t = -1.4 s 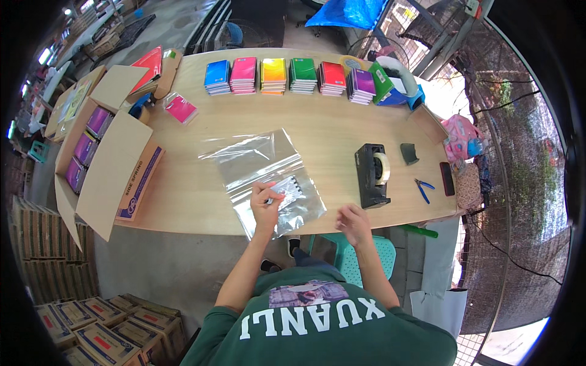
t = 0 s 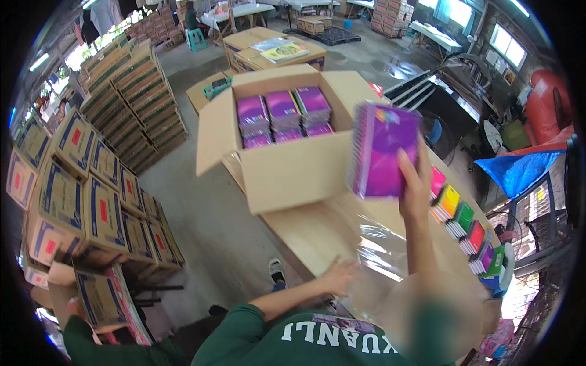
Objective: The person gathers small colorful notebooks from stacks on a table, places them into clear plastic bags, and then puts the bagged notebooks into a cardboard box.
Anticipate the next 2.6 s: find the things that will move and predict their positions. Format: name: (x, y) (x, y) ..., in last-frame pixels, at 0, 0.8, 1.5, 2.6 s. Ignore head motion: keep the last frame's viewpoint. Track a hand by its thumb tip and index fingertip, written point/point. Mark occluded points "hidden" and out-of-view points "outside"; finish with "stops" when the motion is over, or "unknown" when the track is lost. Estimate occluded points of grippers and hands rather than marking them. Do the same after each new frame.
bagged pack of notebooks with purple cover: (385, 151) (257, 123) hidden (292, 143)
left hand: (346, 296)/(364, 276) (351, 280)/(363, 267) (360, 269)/(386, 248) (262, 237)/(267, 233)
right hand: (401, 153)/(403, 132) (259, 136)/(271, 119) outside (265, 264)/(262, 247)

